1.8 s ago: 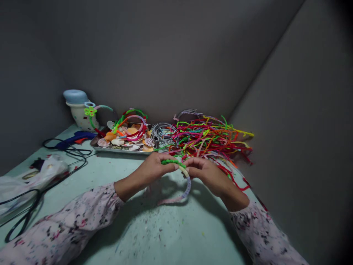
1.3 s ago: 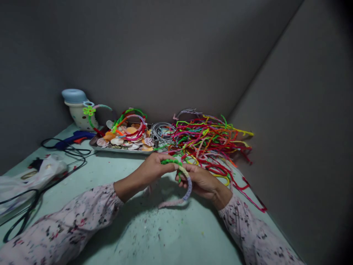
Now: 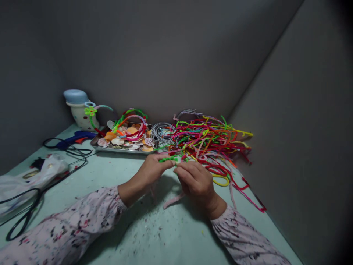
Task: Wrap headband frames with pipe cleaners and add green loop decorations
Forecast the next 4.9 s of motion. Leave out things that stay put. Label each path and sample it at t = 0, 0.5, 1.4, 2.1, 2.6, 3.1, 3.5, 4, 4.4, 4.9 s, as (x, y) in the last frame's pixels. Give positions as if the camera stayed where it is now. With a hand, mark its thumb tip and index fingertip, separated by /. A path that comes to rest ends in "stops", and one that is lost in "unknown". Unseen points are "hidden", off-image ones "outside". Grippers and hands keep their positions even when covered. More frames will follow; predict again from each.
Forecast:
pastel headband with green pipe cleaner: (178, 161) (188, 169) (190, 170) (191, 173) (190, 177) (189, 176) (189, 176) (189, 177) (188, 175) (187, 174)
left hand: (176, 162)/(178, 165) (179, 165)/(185, 165) (181, 164)/(185, 163) (183, 165)/(187, 172) (184, 169)/(184, 168) (181, 167)/(181, 167) (181, 166)/(181, 168) (182, 169)/(183, 170) (181, 164)/(182, 166) (181, 163)/(180, 165)
right hand: (181, 175)/(172, 171) (190, 159)/(189, 159) (185, 162)/(180, 160) (188, 163)/(180, 168) (182, 175)/(180, 175) (182, 171)/(181, 172) (180, 173)/(179, 173) (180, 174)/(178, 175) (182, 166)/(180, 167) (185, 164)/(182, 165)

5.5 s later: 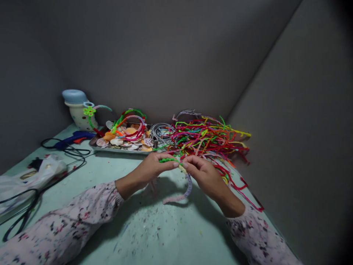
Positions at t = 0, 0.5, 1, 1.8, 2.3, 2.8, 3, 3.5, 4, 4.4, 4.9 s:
right hand: (183, 164)/(182, 168) (184, 164)/(181, 165) (182, 167)/(185, 163) (184, 169)/(185, 171) (186, 170)/(186, 174) (189, 171)/(185, 171) (189, 171)/(185, 171) (191, 174)/(184, 172) (193, 171)/(190, 175) (195, 174)/(191, 177) unknown

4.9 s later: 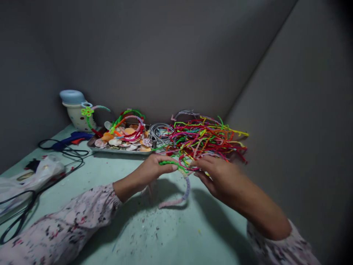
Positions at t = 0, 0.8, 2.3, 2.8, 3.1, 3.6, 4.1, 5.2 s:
pastel headband with green pipe cleaner: (186, 177) (184, 170) (184, 155) (181, 154) (181, 155) (180, 156) (179, 156) (170, 158)
left hand: (178, 168)/(182, 166) (178, 164)/(181, 162) (170, 159)/(170, 154) (167, 156)/(166, 154) (166, 157)/(166, 155) (167, 156)/(168, 154) (166, 156)/(167, 155) (170, 159)/(170, 159)

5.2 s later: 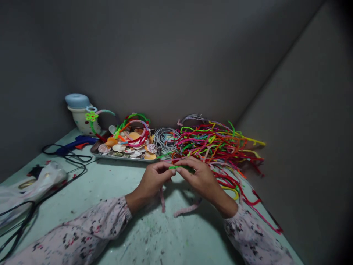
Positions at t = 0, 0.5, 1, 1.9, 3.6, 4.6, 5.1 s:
pastel headband with green pipe cleaner: (178, 169) (179, 169) (180, 167) (179, 170) (189, 177) stops
right hand: (180, 169)/(174, 165) (180, 167)/(176, 167) (182, 165)/(178, 166) (180, 168)/(177, 169) (237, 171)/(237, 175) (226, 180)/(228, 184) (233, 183)/(232, 186)

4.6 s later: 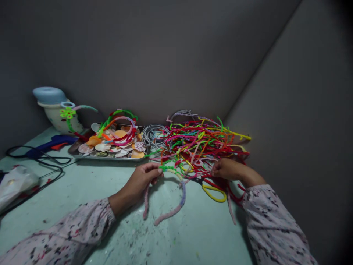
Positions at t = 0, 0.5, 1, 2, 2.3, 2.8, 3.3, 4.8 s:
pastel headband with green pipe cleaner: (178, 174) (178, 176) (179, 177) (179, 176) (180, 178) (179, 178) (176, 182) (176, 182)
short red pipe cleaner piece: hidden hidden hidden (211, 166) (200, 165) (175, 164) (167, 167) (159, 165)
left hand: (164, 170)/(164, 171) (164, 171)/(164, 171) (164, 170)/(164, 171) (164, 170)/(164, 171) (165, 171)/(165, 169) (165, 172)/(166, 163) (164, 172)/(165, 170) (160, 168)/(159, 171)
right hand: (214, 175)/(216, 179) (221, 178)/(220, 180) (220, 182)/(216, 183) (219, 171)/(213, 171) (205, 167)/(202, 165) (178, 165)/(180, 163) (172, 166)/(174, 164) (175, 169)/(170, 167)

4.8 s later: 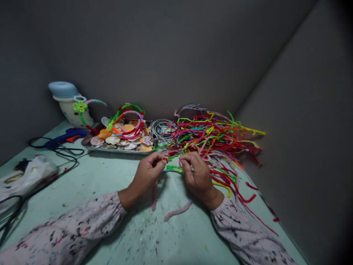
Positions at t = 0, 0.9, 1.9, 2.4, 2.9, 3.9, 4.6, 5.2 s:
yellow-handled scissors: (222, 188) (222, 188) (210, 182) (235, 182) (222, 183) (191, 186) stops
short red pipe cleaner piece: (167, 159) (172, 168) (168, 157) (168, 157) (169, 157) (175, 165) stops
left hand: (167, 161)/(166, 165) (173, 170)/(173, 174) (169, 159)/(167, 162) (170, 161)/(169, 164) (170, 161)/(169, 164) (175, 168)/(177, 167) stops
right hand: (183, 163)/(178, 161) (177, 168)/(175, 171) (214, 180)/(208, 175) (225, 186)/(224, 184) unknown

